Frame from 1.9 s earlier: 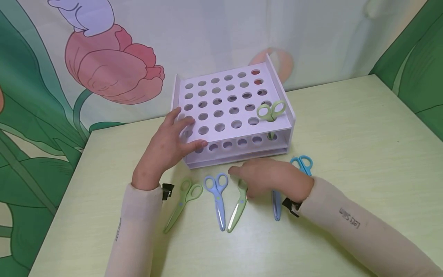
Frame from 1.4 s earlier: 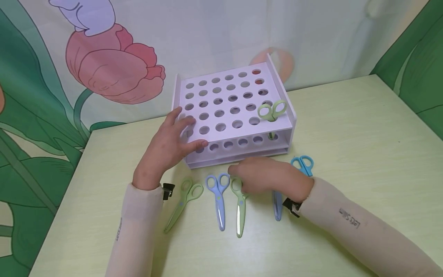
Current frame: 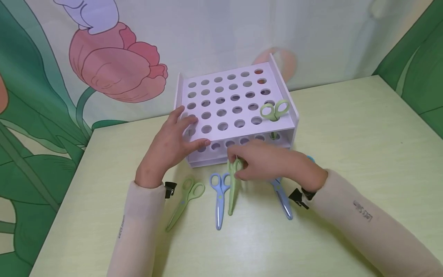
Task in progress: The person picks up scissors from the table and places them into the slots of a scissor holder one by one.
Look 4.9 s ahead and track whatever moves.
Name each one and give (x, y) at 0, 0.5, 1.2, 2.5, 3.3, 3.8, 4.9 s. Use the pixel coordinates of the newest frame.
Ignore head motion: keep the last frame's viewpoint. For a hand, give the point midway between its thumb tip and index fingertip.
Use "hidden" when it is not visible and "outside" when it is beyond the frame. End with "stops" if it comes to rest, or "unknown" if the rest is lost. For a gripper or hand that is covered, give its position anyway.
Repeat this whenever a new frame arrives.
light green scissors: (234, 181) (236, 163) (234, 142) (233, 137) (239, 140) (232, 144) (229, 183)
right hand: (234, 169) (236, 150) (237, 135) (241, 138) (238, 134) (232, 138) (231, 147)

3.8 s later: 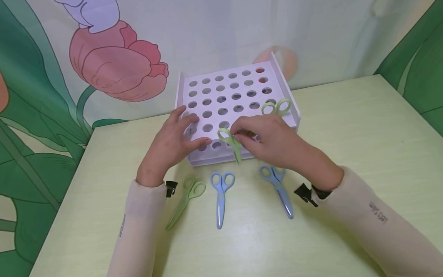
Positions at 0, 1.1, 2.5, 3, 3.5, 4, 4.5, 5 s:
light green scissors: (233, 143) (230, 182) (230, 182) (231, 181) (230, 178) (230, 148) (246, 106) (239, 122)
right hand: (234, 137) (232, 146) (236, 171) (240, 179) (242, 177) (240, 157) (240, 120) (238, 116)

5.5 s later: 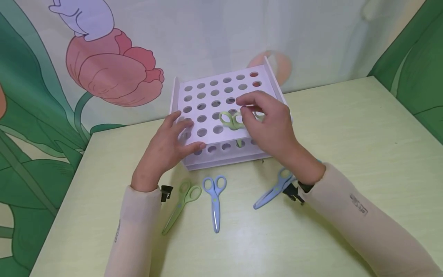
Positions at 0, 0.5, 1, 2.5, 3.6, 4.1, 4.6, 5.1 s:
light blue scissors: (215, 202) (215, 202) (216, 204) (216, 147) (200, 128) stops
right hand: (239, 110) (218, 168) (224, 187) (220, 129) (202, 119) (202, 127) (211, 124) (260, 136)

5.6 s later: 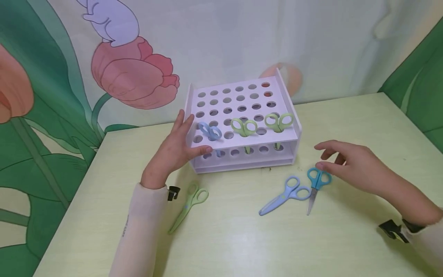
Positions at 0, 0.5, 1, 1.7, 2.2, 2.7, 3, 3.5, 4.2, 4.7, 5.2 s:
teal scissors with metal blades: (316, 186) (315, 188) (316, 190) (318, 174) (312, 137) (288, 93) (282, 105) (273, 112) (274, 113) (277, 108) (279, 110)
right hand: (308, 156) (313, 177) (316, 181) (316, 157) (312, 124) (296, 87) (283, 98) (284, 101) (277, 106) (279, 101) (280, 108)

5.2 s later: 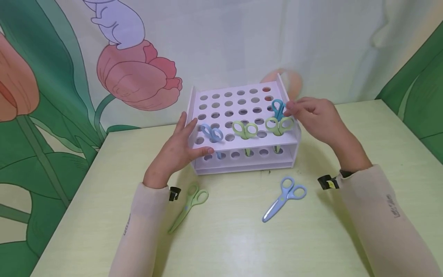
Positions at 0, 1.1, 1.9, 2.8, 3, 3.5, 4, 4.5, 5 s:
right hand: (281, 111) (282, 112) (276, 111) (270, 115) (269, 116) (270, 114) (273, 112) (275, 111) (291, 103)

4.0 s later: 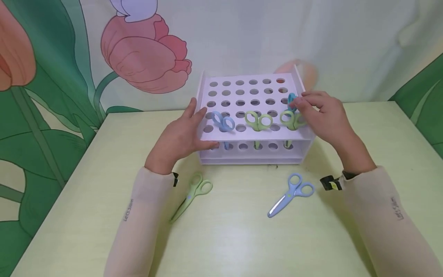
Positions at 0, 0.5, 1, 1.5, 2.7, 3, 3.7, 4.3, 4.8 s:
light blue scissors: (289, 195) (289, 195) (289, 195) (289, 195) (278, 194) (284, 187) (308, 119) (264, 102) (257, 110)
right hand: (289, 105) (291, 105) (310, 97) (301, 185) (289, 191) (296, 181) (320, 93) (268, 91) (258, 106)

